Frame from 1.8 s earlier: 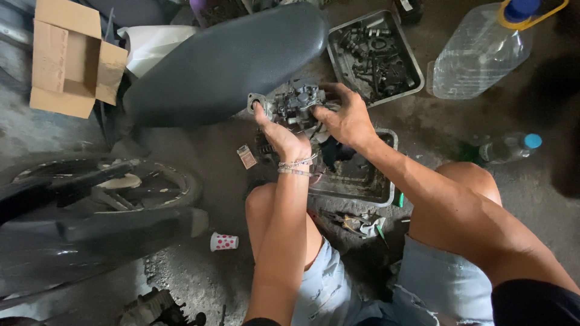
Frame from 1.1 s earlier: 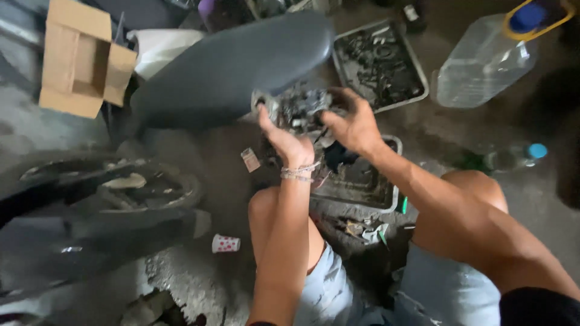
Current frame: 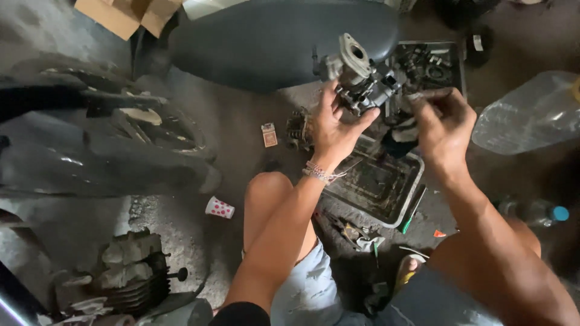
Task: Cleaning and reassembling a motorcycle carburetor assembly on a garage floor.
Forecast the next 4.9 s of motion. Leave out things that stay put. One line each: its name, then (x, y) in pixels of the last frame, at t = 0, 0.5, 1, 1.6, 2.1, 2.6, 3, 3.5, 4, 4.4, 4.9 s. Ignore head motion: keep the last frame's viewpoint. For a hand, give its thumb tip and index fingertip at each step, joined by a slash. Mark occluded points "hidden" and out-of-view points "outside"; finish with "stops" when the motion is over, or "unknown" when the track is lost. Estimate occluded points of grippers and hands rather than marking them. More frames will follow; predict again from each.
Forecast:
grey metal carburetor with intake flange: (360, 79) (363, 88) (370, 98) (354, 84) (350, 84) (360, 85) (367, 99) (344, 101) (332, 98) (351, 100) (342, 100)
multicoloured cloth rag: (401, 131) (394, 115) (390, 143) (403, 124) (401, 126) (405, 127) (411, 134) (398, 140) (393, 149) (385, 139) (381, 157)
left hand: (382, 114)/(346, 78) (378, 126)/(355, 89) (370, 132)/(356, 93) (363, 120)/(340, 84) (376, 112)/(339, 87) (377, 119)/(356, 95) (371, 133)/(357, 87) (339, 78)/(329, 87) (313, 67)/(301, 97) (351, 76)/(340, 85) (336, 82)/(317, 86)
right hand: (412, 101)/(416, 99) (392, 100)/(397, 92) (387, 127)/(383, 117) (444, 91)/(441, 85) (396, 98)/(403, 94) (402, 98)/(407, 96) (430, 88)/(428, 89) (406, 102)/(407, 104) (393, 121)/(397, 122) (383, 116)/(382, 113) (375, 126)/(375, 121)

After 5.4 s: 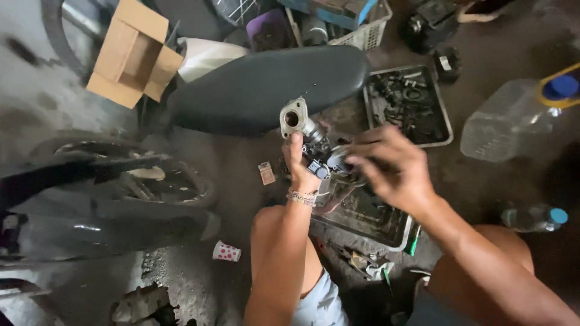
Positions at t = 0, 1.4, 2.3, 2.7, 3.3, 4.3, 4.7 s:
grey metal carburetor with intake flange: (313, 143) (322, 126) (325, 122) (331, 126) (324, 129) (355, 153) (363, 154)
multicoloured cloth rag: (353, 168) (397, 161) (388, 162) (381, 171) (379, 173) (387, 151) (392, 131)
left hand: (302, 122)/(319, 132) (288, 115)/(310, 87) (297, 118)/(327, 88) (301, 119)/(328, 94) (292, 120)/(318, 91) (328, 132)/(337, 125) (336, 129)/(353, 123)
right hand: (353, 157)/(349, 156) (390, 131)/(392, 127) (395, 142)/(402, 129) (373, 147)/(384, 129) (371, 145)/(378, 123) (369, 135)/(391, 120) (401, 96)/(414, 94)

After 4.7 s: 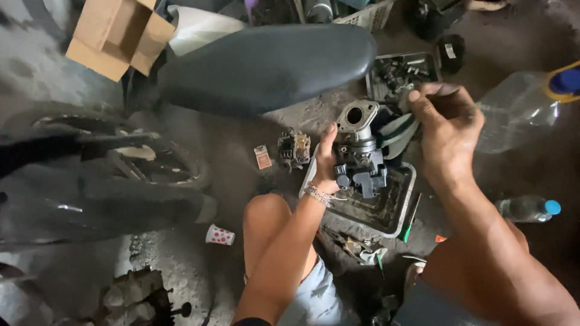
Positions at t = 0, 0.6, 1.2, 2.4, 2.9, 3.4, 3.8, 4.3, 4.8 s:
grey metal carburetor with intake flange: (361, 151) (358, 134) (357, 137) (356, 125) (354, 117) (346, 119) (321, 121) stops
multicoloured cloth rag: (395, 129) (382, 138) (388, 154) (366, 166) (366, 159) (366, 150) (402, 123) (405, 117) (401, 183)
left hand: (335, 124)/(351, 119) (335, 123)/(333, 95) (319, 115)/(318, 91) (346, 116)/(312, 95) (332, 110)/(300, 92) (315, 109)/(288, 92) (284, 108)/(276, 98) (279, 107)/(275, 98) (282, 108)/(267, 91)
right hand: (407, 92)/(421, 91) (370, 129)/(366, 103) (380, 134)/(376, 119) (361, 130)/(362, 135) (383, 118)/(386, 119) (376, 127)/(373, 122) (378, 147)/(384, 138) (408, 121)/(402, 116) (424, 175)/(420, 141)

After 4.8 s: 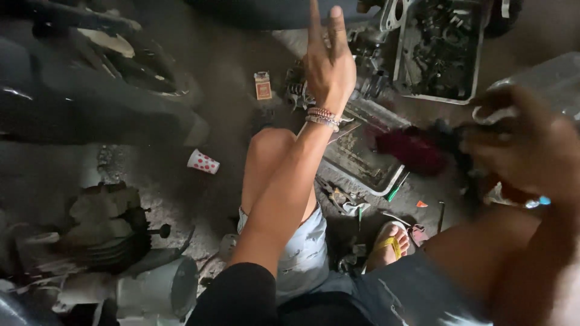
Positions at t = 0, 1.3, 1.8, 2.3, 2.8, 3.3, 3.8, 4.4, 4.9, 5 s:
grey metal carburetor with intake flange: (370, 50) (392, 57) (399, 63) (394, 78) (407, 71) (333, 76) (331, 83) (334, 101) (364, 108) (367, 105)
multicoloured cloth rag: (440, 152) (484, 113) (438, 112) (425, 63) (444, 93) (362, 130) (400, 104) (338, 206) (339, 200) (342, 194)
left hand: (335, 20)/outside (358, 33)/(335, 15) (368, 40)/(346, 19) (383, 44)/(348, 25) (377, 41)/(356, 30) (273, 44)/(287, 29) (281, 52)/(299, 57) (299, 66)/(306, 75) (329, 73)/(328, 80) (335, 72)/(332, 80)
right hand: (471, 149)/(482, 107) (549, 59)/(538, 62) (452, 119)/(418, 87) (409, 89)/(414, 67) (431, 82)/(431, 75) (377, 130)/(393, 139) (492, 131)/(468, 126) (357, 189)/(359, 185) (355, 187)/(357, 188) (362, 178)/(363, 179)

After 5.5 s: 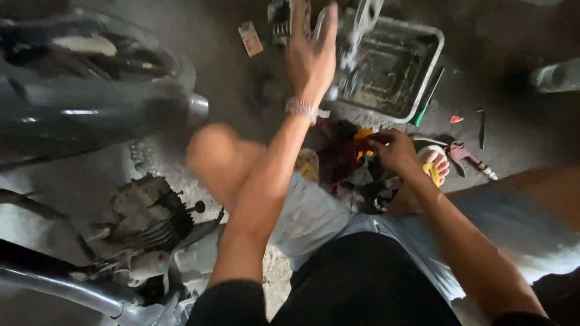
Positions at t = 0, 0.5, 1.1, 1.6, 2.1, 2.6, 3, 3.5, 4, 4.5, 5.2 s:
grey metal carburetor with intake flange: (352, 41) (361, 144) (371, 130) (378, 133) (378, 128) (376, 125) (369, 122) (365, 130) (363, 132) (359, 121) (373, 127)
multicoloured cloth rag: (355, 149) (374, 133) (366, 123) (375, 127) (378, 120) (375, 117) (376, 114) (381, 137) (382, 156) (386, 142) (400, 106)
left hand: (333, 16)/outside (353, 106)/(324, 101) (369, 107)/(344, 103) (379, 125)/(371, 120) (370, 118)/(367, 115) (376, 117)/(372, 111) (355, 106)/(356, 103) (361, 102)/(355, 100) (348, 110)/(355, 104) (349, 102)/(353, 95) (370, 111)/(371, 97)
right hand: (374, 144)/(373, 139) (369, 121)/(376, 118) (371, 122)/(401, 116) (372, 122)/(382, 124) (391, 93)/(387, 105) (379, 107)/(383, 107) (387, 109)/(391, 108) (400, 107)/(406, 105) (388, 136)/(377, 150) (384, 117)/(390, 114) (389, 115)/(391, 115)

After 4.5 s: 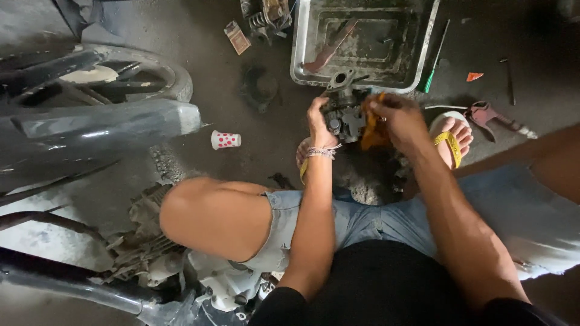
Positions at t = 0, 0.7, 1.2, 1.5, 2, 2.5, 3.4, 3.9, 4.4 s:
grey metal carburetor with intake flange: (344, 110) (358, 115) (361, 114) (361, 110) (358, 116) (385, 117) (376, 132) (377, 125) (357, 117)
multicoloured cloth rag: (375, 127) (381, 86) (383, 89) (376, 90) (351, 102) (373, 120) (395, 148) (392, 130) (382, 112)
left hand: (328, 94)/(332, 84) (350, 99)/(351, 83) (344, 103)/(331, 86) (340, 101)/(318, 82) (330, 103)/(316, 80) (353, 108)/(355, 65) (369, 116)/(354, 66) (364, 108)/(350, 65) (339, 88)/(337, 69)
right hand: (366, 102)/(375, 95) (370, 99)/(374, 98) (376, 101)/(375, 96) (372, 99)/(377, 93) (350, 110)/(360, 85) (372, 79)/(364, 63) (397, 101)/(393, 99) (385, 82)/(390, 73) (396, 101)/(396, 89)

